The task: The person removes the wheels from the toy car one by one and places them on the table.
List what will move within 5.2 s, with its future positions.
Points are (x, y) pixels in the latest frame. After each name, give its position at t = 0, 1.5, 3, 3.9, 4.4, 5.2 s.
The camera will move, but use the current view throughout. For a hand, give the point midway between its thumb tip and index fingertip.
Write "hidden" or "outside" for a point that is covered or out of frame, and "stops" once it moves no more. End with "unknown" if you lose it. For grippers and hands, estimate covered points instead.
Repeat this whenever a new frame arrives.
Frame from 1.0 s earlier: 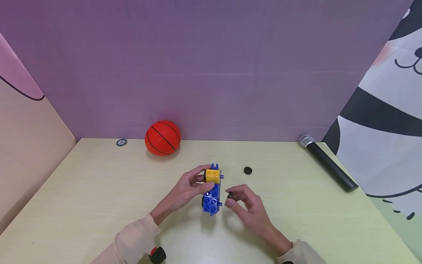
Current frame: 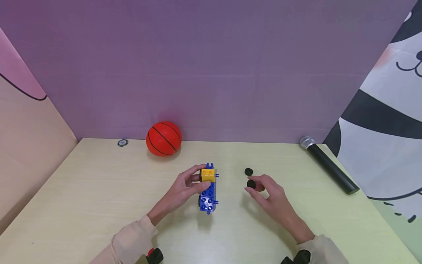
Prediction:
blue and yellow toy car: (208, 188) (207, 189) (207, 189) (211, 190) (211, 192) (215, 202)
small black wheel: (251, 184) (263, 173) stops
small black wheel: (199, 201) (198, 200) (199, 201) (209, 204) (210, 206) (231, 204)
small black wheel: (200, 175) (199, 176) (199, 176) (197, 180) (196, 184) (207, 215)
left hand: (217, 172) (216, 172) (217, 173) (216, 179) (216, 178) (220, 185)
right hand: (255, 183) (266, 171) (265, 170) (246, 193) (231, 204) (232, 187)

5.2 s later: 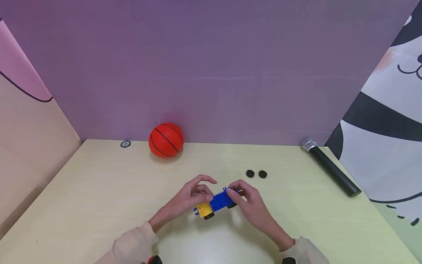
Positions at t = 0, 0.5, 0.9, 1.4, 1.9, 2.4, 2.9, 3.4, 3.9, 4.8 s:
small black wheel: (232, 205) (230, 203) (225, 194) (225, 192) (225, 192) (227, 193) stops
small black wheel: (209, 216) (218, 228) (219, 219) (221, 218) (222, 218) (223, 220) (224, 217) (224, 219) (225, 222) (225, 218)
left hand: (221, 186) (230, 190) (227, 187) (226, 189) (226, 189) (227, 189) (227, 188) (228, 189) (229, 191) (228, 187)

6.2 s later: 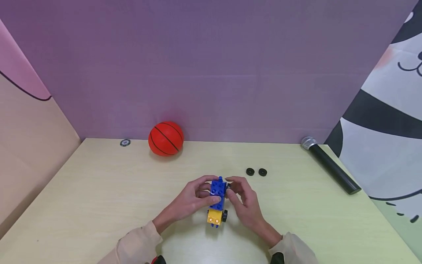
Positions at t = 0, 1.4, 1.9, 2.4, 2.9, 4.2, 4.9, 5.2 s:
small black wheel: (228, 187) (227, 187) (227, 185) (227, 187) (229, 186) (258, 179) (278, 173) (281, 172)
small black wheel: (225, 216) (223, 215) (223, 214) (223, 215) (222, 214) (219, 211) stops
right hand: (234, 183) (233, 185) (233, 185) (234, 186) (235, 184) (263, 180) (281, 172) (283, 171)

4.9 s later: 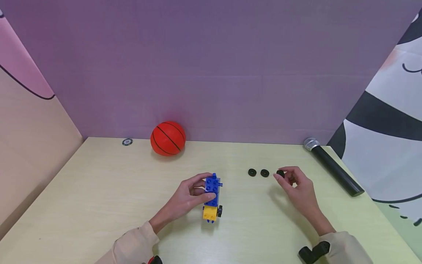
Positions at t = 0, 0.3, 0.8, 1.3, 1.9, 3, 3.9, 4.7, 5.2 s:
right hand: (283, 173) (285, 172) (283, 172) (280, 172) (280, 171) (278, 171) (278, 171) (283, 176) (251, 194)

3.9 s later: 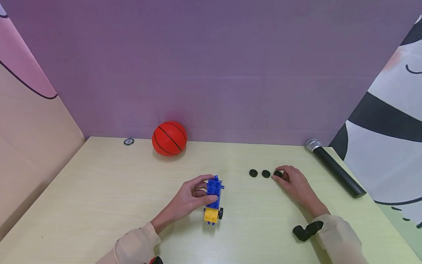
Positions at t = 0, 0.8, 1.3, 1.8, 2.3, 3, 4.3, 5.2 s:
small black wheel: (221, 213) (221, 212) (223, 211) (225, 212) (226, 208) (226, 207) (227, 206) (229, 209)
left hand: (224, 184) (223, 183) (226, 183) (228, 182) (227, 182) (229, 186) (229, 184) (232, 188)
right hand: (280, 172) (284, 176) (253, 195) (232, 206) (233, 202) (233, 203) (234, 203) (237, 207)

